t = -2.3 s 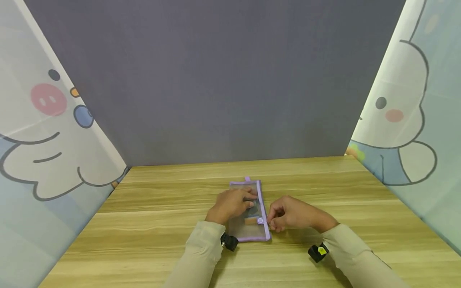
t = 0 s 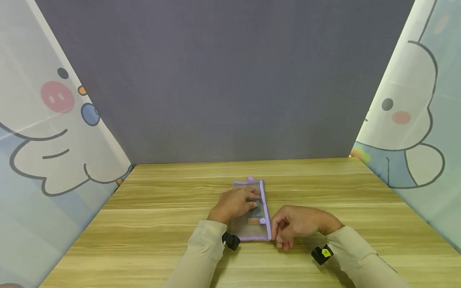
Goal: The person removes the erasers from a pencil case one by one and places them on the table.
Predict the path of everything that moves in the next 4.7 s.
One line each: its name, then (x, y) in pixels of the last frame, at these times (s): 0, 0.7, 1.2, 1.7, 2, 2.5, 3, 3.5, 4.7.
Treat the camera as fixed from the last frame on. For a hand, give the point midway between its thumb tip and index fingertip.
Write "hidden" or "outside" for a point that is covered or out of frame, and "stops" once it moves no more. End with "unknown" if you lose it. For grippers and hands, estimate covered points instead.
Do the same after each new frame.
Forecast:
left hand: (259, 205) (260, 203) (260, 201) (260, 200) (261, 201) (263, 202) (266, 203) (270, 203) (272, 204)
right hand: (279, 249) (279, 246) (278, 243) (279, 233) (279, 225) (281, 214) stops

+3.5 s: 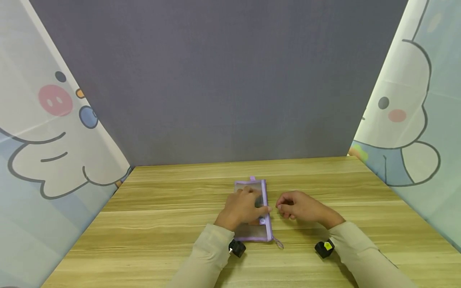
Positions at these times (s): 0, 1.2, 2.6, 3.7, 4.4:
left hand: (268, 203) (270, 204) (258, 202) (262, 201) (255, 207)

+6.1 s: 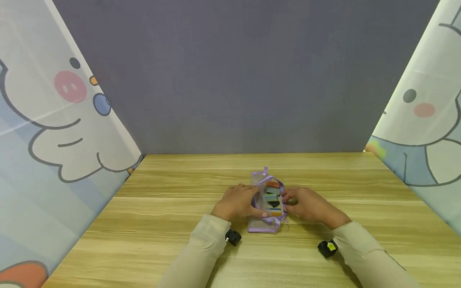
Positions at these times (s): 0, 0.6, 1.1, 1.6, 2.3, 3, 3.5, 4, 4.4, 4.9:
right hand: (285, 210) (282, 202) (277, 196) (279, 200) (282, 211) (280, 214) (282, 212) (284, 210) (282, 211) (280, 211)

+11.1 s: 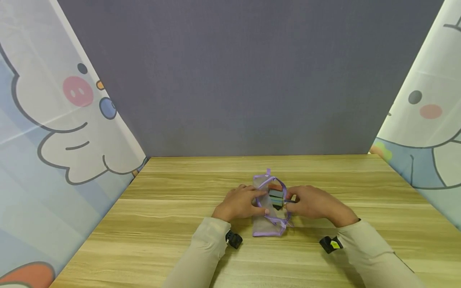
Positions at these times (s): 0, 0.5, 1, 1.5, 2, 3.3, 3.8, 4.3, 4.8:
yellow-orange eraser: (290, 202) (290, 201) (291, 198) (291, 197) (293, 194) (308, 185) (313, 182) (317, 179) (323, 177)
right hand: (288, 210) (288, 209) (287, 205) (287, 203) (290, 199) (307, 188) (312, 186) (320, 183) (326, 182)

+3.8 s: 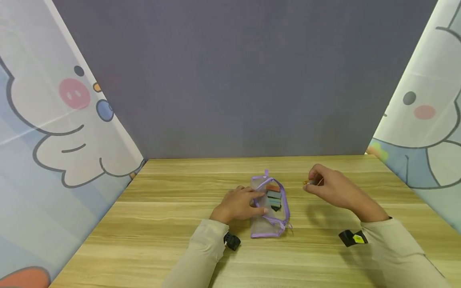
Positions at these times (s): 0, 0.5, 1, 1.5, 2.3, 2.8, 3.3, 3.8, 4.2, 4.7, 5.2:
yellow-orange eraser: (310, 182) (314, 179) (320, 177) (324, 175) (327, 173) (328, 174) (329, 174) (330, 175) (330, 177) (333, 180) (334, 185)
right hand: (309, 186) (317, 184) (323, 182) (326, 179) (329, 178) (331, 177) (332, 179) (332, 180) (335, 181) (336, 185) (337, 190)

